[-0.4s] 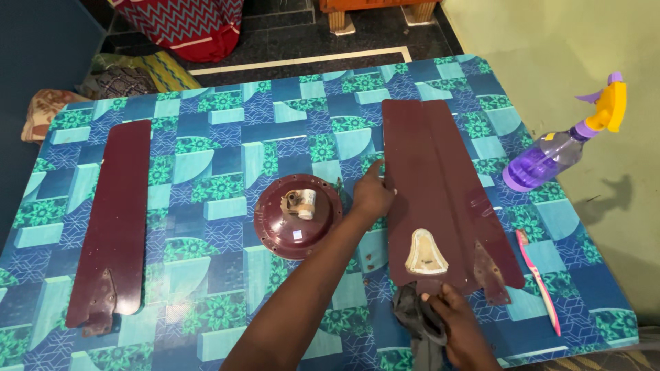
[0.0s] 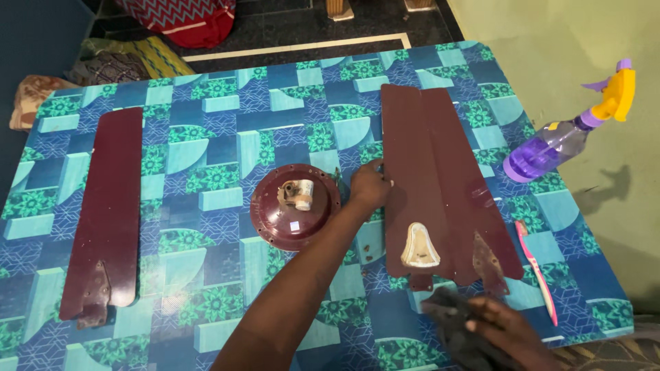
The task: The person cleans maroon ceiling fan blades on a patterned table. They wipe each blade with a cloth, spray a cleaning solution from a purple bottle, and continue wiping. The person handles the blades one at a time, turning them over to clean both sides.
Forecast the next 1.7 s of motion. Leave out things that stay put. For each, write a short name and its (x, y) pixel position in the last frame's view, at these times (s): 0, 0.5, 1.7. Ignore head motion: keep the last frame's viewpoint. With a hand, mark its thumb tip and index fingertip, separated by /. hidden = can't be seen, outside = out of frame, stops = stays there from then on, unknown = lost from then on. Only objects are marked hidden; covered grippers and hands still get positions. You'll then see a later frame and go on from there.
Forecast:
dark gray cloth: (459, 328) (446, 240) (378, 133)
left hand: (391, 183)/(384, 161) (380, 177)/(379, 164) (382, 182)/(378, 174)
right hand: (468, 325)/(461, 305) (438, 238)/(450, 206) (375, 121)/(375, 120)

